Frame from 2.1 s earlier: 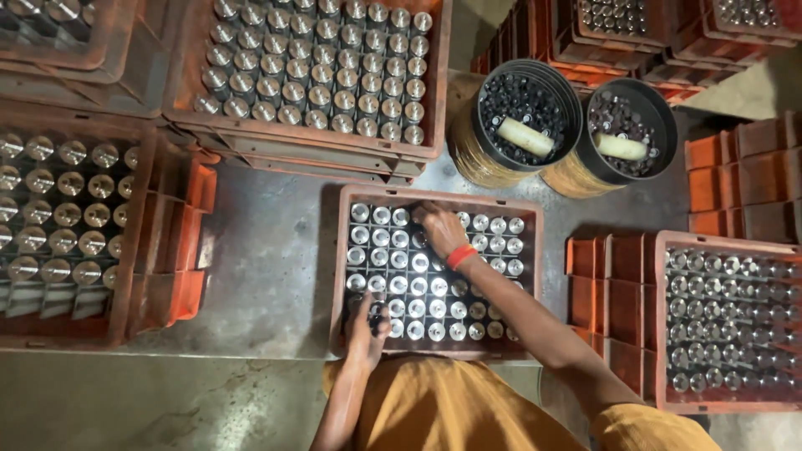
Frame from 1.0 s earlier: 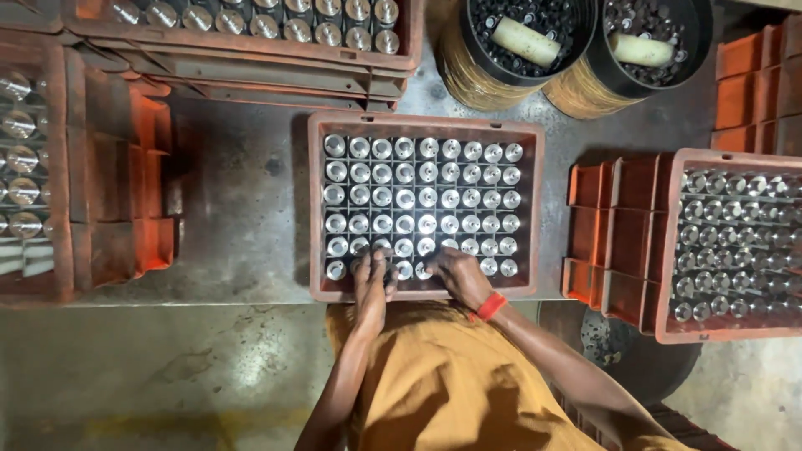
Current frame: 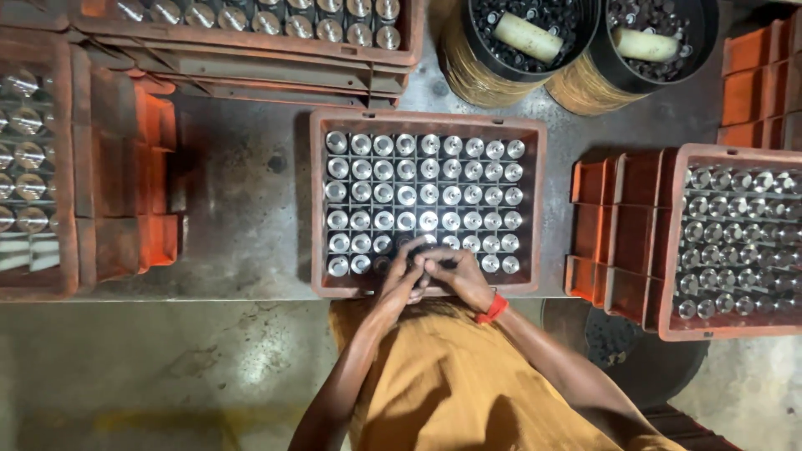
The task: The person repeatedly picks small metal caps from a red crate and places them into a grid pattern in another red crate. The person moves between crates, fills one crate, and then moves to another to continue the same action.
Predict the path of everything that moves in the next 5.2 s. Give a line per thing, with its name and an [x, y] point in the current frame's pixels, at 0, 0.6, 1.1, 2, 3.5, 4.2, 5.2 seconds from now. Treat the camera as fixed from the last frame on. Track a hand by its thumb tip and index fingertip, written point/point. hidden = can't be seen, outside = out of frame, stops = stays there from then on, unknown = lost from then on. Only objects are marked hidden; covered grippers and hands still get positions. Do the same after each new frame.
handful of small black caps: [415, 268] [391, 265] [394, 269] [381, 269] [397, 333] [419, 228] [374, 252]
left hand: [418, 259]/[422, 244] [398, 246]/[410, 245] [387, 248]/[398, 247] [384, 252]/[384, 248] [383, 319]/[384, 310] [394, 223]/[415, 206] [370, 225]/[382, 225]
right hand: [427, 260]/[422, 252] [429, 257]/[424, 235] [435, 232]/[433, 220] [431, 201]/[426, 189] outside [401, 221]/[401, 223] [438, 169]/[423, 161]

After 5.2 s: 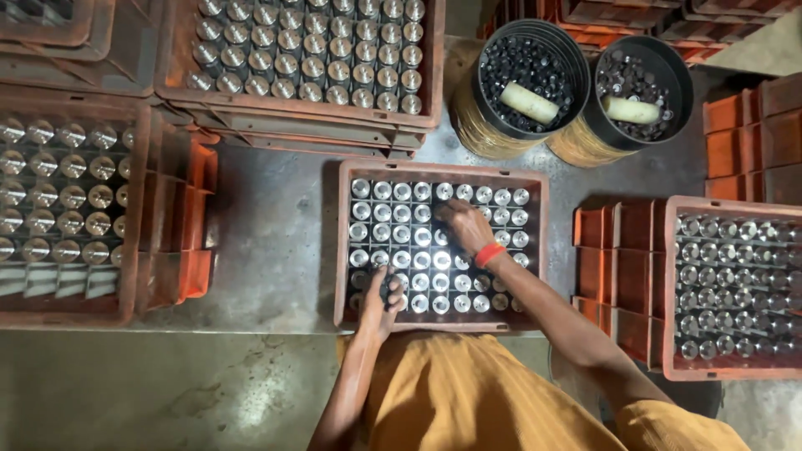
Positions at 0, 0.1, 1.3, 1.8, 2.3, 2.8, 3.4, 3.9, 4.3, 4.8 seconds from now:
handful of small black caps: [387, 291] [389, 290] [395, 294] [407, 311] [414, 307] [419, 303] [411, 303] [418, 301] [408, 300] [419, 290]
left hand: [384, 265]/[395, 265] [385, 265]/[397, 264] [389, 275]/[398, 261] [404, 291]/[415, 290] [408, 288]/[424, 284] [413, 287]/[427, 287] [410, 279]/[416, 279] [416, 282]/[421, 281] [408, 278]/[419, 274] [417, 271]/[427, 269]
right hand: [448, 214]/[435, 206] [448, 214]/[434, 207] [440, 199]/[439, 183] [460, 300]/[457, 288] [456, 314]/[454, 302] [465, 291]/[464, 279] [457, 294]/[458, 282] [464, 274]/[462, 260] [456, 274]/[453, 261] [470, 250]/[467, 244]

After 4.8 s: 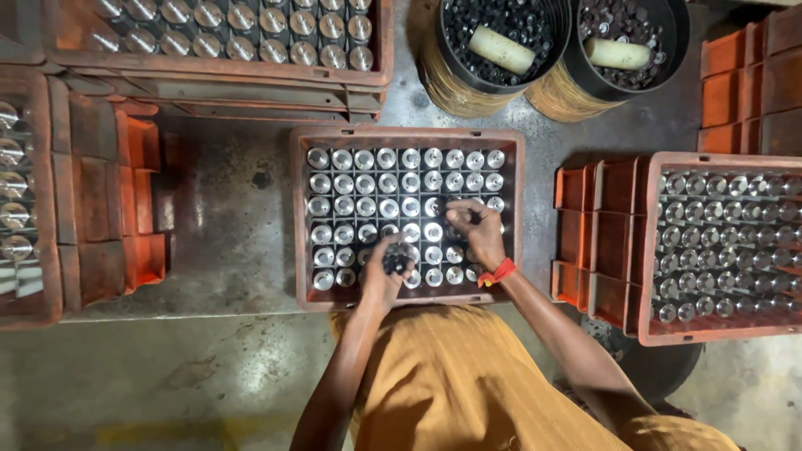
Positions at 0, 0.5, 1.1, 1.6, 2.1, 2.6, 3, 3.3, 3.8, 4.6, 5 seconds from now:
handful of small black caps: [396, 259] [385, 267] [404, 256] [384, 263] [391, 250] [377, 269] [378, 263] [412, 275] [398, 285] [409, 287] [393, 294]
left hand: [392, 240]/[404, 237] [379, 244]/[389, 247] [403, 240]/[408, 233] [378, 242]/[386, 242] [399, 237]/[405, 226] [370, 246]/[376, 245] [375, 246]/[385, 235] [415, 265]/[419, 256] [403, 267]/[409, 264] [413, 271]/[420, 263] [389, 271]/[399, 273]
right hand: [448, 216]/[445, 210] [443, 219]/[428, 207] [421, 235]/[415, 229] [438, 182]/[427, 176] [425, 205]/[425, 190] [438, 157]/[431, 146] [431, 162]/[434, 148] [428, 269]/[421, 261] [454, 286]/[444, 275] [455, 262]/[456, 248] [451, 261]/[444, 248]

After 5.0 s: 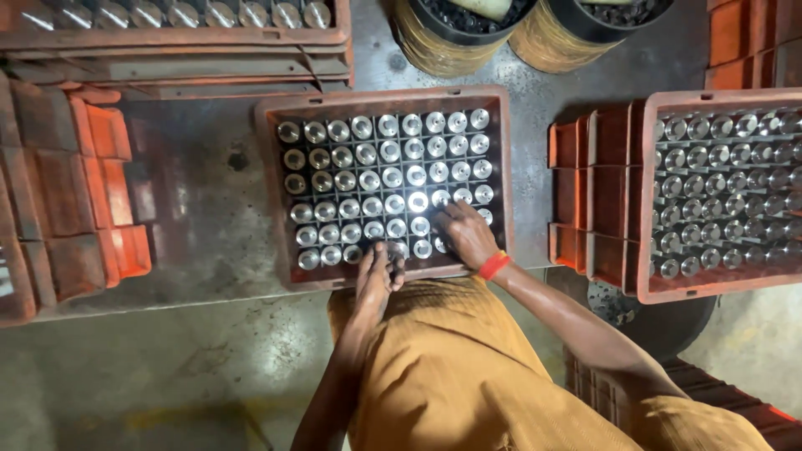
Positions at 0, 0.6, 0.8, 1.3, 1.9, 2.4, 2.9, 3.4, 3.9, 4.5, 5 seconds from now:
handful of small black caps: [388, 268] [360, 272] [358, 274] [370, 266] [388, 351] [385, 347] [379, 353] [374, 338] [364, 252] [400, 235] [371, 248]
left hand: [382, 245]/[393, 247] [361, 247]/[373, 246] [357, 250]/[368, 250] [365, 242]/[374, 240] [369, 327]/[377, 316] [364, 330]/[369, 318] [355, 332]/[361, 325] [360, 319]/[350, 305] [374, 245]/[357, 218] [394, 210]/[408, 209] [364, 223]/[374, 222]
right hand: [444, 231]/[437, 217] [461, 209]/[458, 197] [455, 215]/[445, 201] [430, 194]/[425, 190] [411, 201]/[410, 192] [428, 52]/[423, 50] outside outside [455, 23]/[440, 38] [425, 196]/[418, 194] [446, 180]/[436, 167]

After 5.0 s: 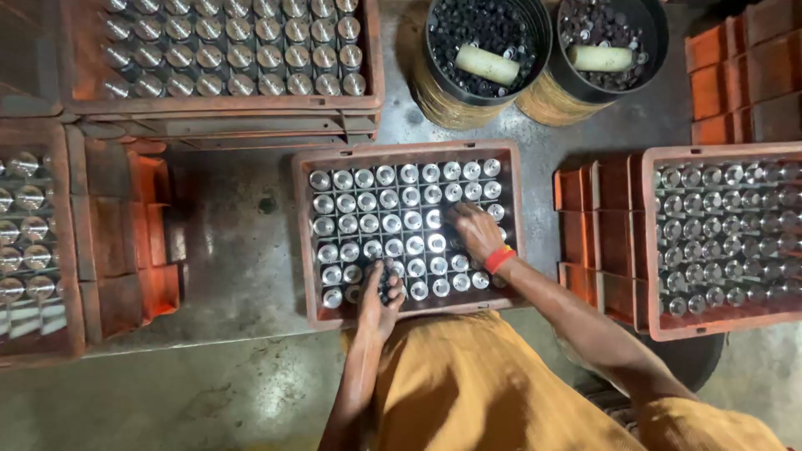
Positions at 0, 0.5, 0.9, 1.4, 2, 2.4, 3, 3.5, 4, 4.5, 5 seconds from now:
handful of small black caps: [386, 287] [416, 272] [396, 277] [396, 260] [413, 280] [388, 285] [405, 288] [415, 298] [436, 300] [431, 295] [439, 297]
left hand: [380, 263]/[389, 262] [417, 254]/[425, 246] [393, 256]/[399, 255] [385, 242]/[394, 242] [410, 260]/[417, 258] [382, 266]/[389, 262] [408, 268]/[413, 262] [408, 280]/[417, 279] [439, 279]/[449, 270] [424, 277]/[434, 275] [450, 284]/[451, 276]
right hand: [457, 222]/[447, 210] [432, 253]/[428, 246] [453, 200]/[444, 192] [455, 198]/[448, 188] [427, 269]/[423, 261] [453, 179]/[447, 171] [445, 220]/[447, 209] [486, 289]/[480, 279] [473, 289]/[471, 273] [475, 274]/[470, 261] [455, 299]/[451, 278]

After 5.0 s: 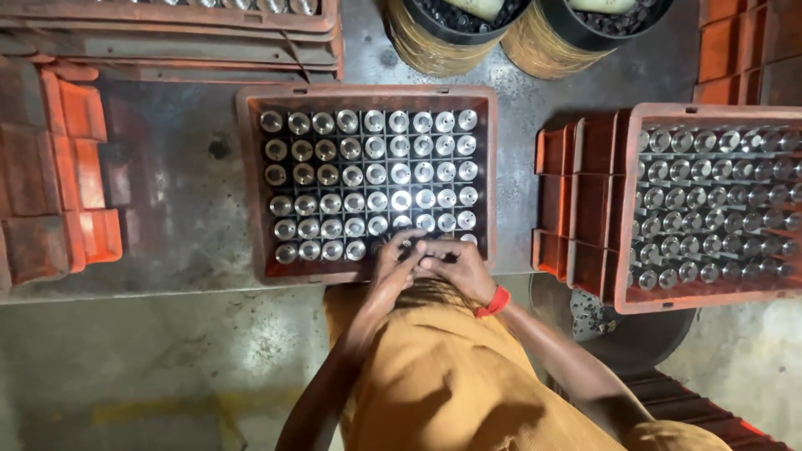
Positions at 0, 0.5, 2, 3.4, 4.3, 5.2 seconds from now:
handful of small black caps: [407, 257] [385, 262] [394, 256] [363, 262] [399, 253] hidden
left hand: [419, 244]/[422, 237] [390, 240]/[400, 235] [394, 234]/[404, 233] [315, 254]/[364, 225] [361, 233]/[416, 224] [332, 243]/[383, 226]
right hand: [422, 260]/[421, 238] [447, 205]/[446, 196] [430, 220]/[427, 211] [461, 122]/[462, 108] [411, 262]/[408, 247] [461, 256]/[463, 241]

